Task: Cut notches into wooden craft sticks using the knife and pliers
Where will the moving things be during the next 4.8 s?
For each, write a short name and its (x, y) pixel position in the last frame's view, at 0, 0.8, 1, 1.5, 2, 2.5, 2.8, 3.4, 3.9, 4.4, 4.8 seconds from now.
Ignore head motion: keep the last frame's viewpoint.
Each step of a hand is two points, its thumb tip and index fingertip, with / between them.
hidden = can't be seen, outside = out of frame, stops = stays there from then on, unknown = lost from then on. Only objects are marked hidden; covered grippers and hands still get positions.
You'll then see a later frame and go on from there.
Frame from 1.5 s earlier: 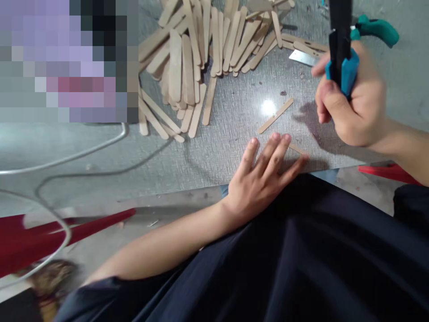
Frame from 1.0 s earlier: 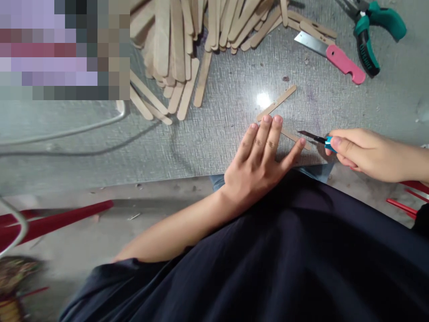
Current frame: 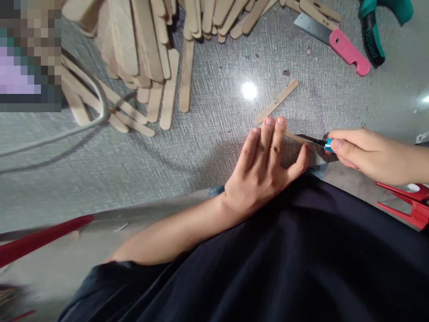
blue utility knife: (332, 146) (332, 146) (331, 146) (333, 147) (335, 146) (335, 147) (336, 146) (352, 126) (324, 136) (345, 143) (342, 141)
wooden craft stick: (290, 135) (291, 135) (291, 135) (297, 143) (295, 149) (297, 153) (296, 152) (294, 147) (294, 146) (298, 147) (294, 152)
left hand: (287, 162)/(317, 144) (287, 163)/(317, 144) (288, 163)/(318, 143) (279, 169)/(301, 149) (273, 158)/(292, 161) (281, 161)/(285, 175) (283, 159)/(283, 174) (280, 151)/(280, 167) (284, 165)/(292, 153) (264, 157)/(281, 141) (287, 160)/(288, 164)
right hand: (317, 145)/(348, 159) (316, 143)/(346, 159) (316, 144)/(347, 160) (316, 155)/(351, 159) (324, 156)/(349, 149) (325, 155)/(354, 154) (325, 153)/(354, 151) (341, 138)/(353, 130) (309, 142)/(307, 128) (330, 150)/(334, 138) (331, 147)/(321, 142)

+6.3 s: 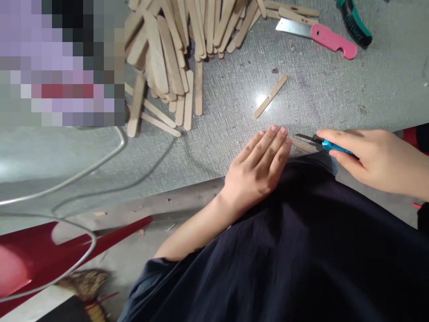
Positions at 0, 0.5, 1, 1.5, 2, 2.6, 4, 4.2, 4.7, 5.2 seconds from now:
blue utility knife: (334, 148) (330, 153) (329, 152) (328, 149) (321, 126) (317, 108) hidden (320, 68) (316, 26) (297, 42)
wooden craft stick: (294, 142) (293, 142) (293, 141) (293, 141) (287, 129) (279, 117) hidden (280, 112) (274, 116) (278, 123)
left hand: (282, 159)/(294, 141) (283, 160)/(293, 143) (282, 161)/(296, 142) (282, 156)/(293, 144) (291, 157)/(280, 135) (283, 156)/(277, 135) (279, 119)/(276, 124) (282, 118)/(275, 124) (278, 149)/(268, 135) (271, 143)/(272, 138)
right hand: (333, 152)/(314, 134) (331, 155)/(311, 141) (331, 153)/(310, 140) (334, 153)/(314, 140) (321, 130)/(324, 129) (317, 105)/(327, 106) unknown

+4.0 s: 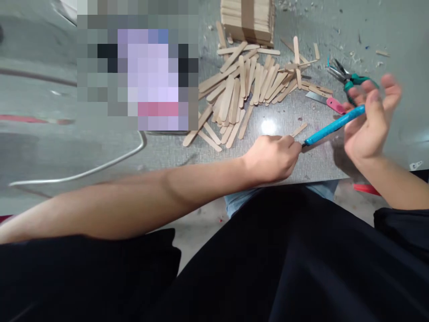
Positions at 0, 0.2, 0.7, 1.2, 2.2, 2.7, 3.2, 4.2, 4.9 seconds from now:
blue utility knife: hidden (332, 132) (335, 120) (323, 121) (327, 127) (324, 127) (320, 127) (320, 132) (325, 124)
wooden craft stick: hidden (295, 147) (291, 149) (292, 155) (291, 155) (291, 155) (292, 157) (293, 172) (293, 173)
left hand: (293, 152)/(289, 154) (296, 151)/(289, 154) (290, 174)/(283, 162) (286, 169)/(286, 165) (288, 164)/(278, 175) (288, 165)/(278, 176) (288, 169)/(276, 180) (291, 190)/(271, 192) (278, 180)/(276, 197)

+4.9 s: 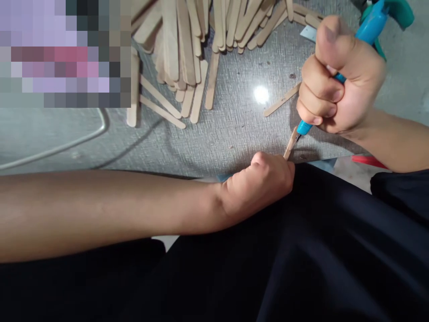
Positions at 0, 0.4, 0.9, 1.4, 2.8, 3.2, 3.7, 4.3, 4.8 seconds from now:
blue utility knife: (334, 80) (333, 79) (347, 96) (398, 86) hidden hidden (352, 58) (326, 102) (322, 98)
wooden craft stick: (288, 152) (288, 153) (289, 147) (303, 120) (275, 64) (273, 60) (281, 58) (292, 91) (300, 98)
left hand: (269, 161)/(268, 180) (271, 161)/(266, 178) (277, 161)/(268, 176) (296, 133)/(283, 146) (276, 81)/(276, 106) (275, 74)/(273, 101) (286, 63)/(278, 104) (287, 98)/(275, 125) (292, 99)/(279, 128)
right hand: (292, 27)/(335, 62) (294, 28)/(336, 64) (324, 39)/(360, 76) unknown

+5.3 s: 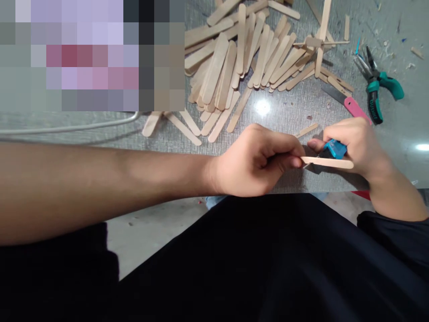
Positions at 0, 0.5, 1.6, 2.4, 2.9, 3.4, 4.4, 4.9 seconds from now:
blue utility knife: (335, 148) (333, 154) (335, 156) (347, 141) (366, 141) (332, 142) (340, 154) (348, 133)
wooden craft stick: (320, 162) (321, 168) (321, 174) (319, 178) (315, 136) (309, 129) (309, 152) (310, 144)
left hand: (304, 163)/(299, 177) (303, 174)/(299, 185) (293, 171)/(299, 189) (300, 178)/(296, 190) (309, 153)/(303, 161) (310, 155)/(298, 157) (317, 172)/(303, 154) (316, 161)/(310, 118)
right hand: (301, 152)/(339, 154) (298, 154)/(337, 157) (305, 152)/(339, 158) (317, 144)/(354, 145) (331, 133)/(339, 142) (310, 133)/(335, 145) (304, 160)/(311, 148) (325, 122)/(331, 133)

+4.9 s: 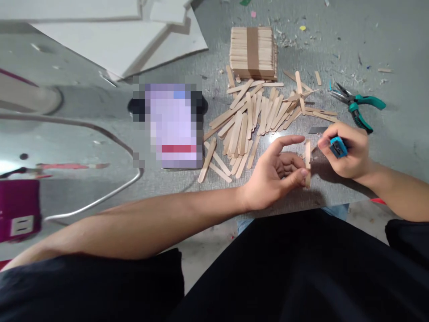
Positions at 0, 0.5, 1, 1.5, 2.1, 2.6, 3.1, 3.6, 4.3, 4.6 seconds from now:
blue utility knife: (338, 147) (326, 158) (329, 156) (330, 152) (332, 155) (329, 161) (328, 165) (331, 163) (335, 160) (336, 155)
wooden craft stick: (308, 163) (303, 162) (298, 163) (297, 164) (301, 172) (300, 179) (301, 182) (302, 185) (302, 191) (299, 181)
left hand: (314, 175)/(304, 143) (305, 180)/(295, 135) (304, 178)/(287, 140) (304, 168)/(284, 142) (307, 174)/(292, 147) (309, 188)/(295, 153) (309, 189)/(296, 157) (309, 188)/(302, 159) (309, 197)/(307, 165) (307, 184)/(307, 157)
right hand: (315, 143)/(325, 149) (310, 153)/(334, 159) (311, 152)/(334, 158) (314, 144)/(334, 153) (310, 148)/(335, 153) (312, 150)/(336, 158) (311, 150)/(335, 161) (310, 148)/(337, 158) (309, 148)/(339, 154) (315, 144)/(341, 152)

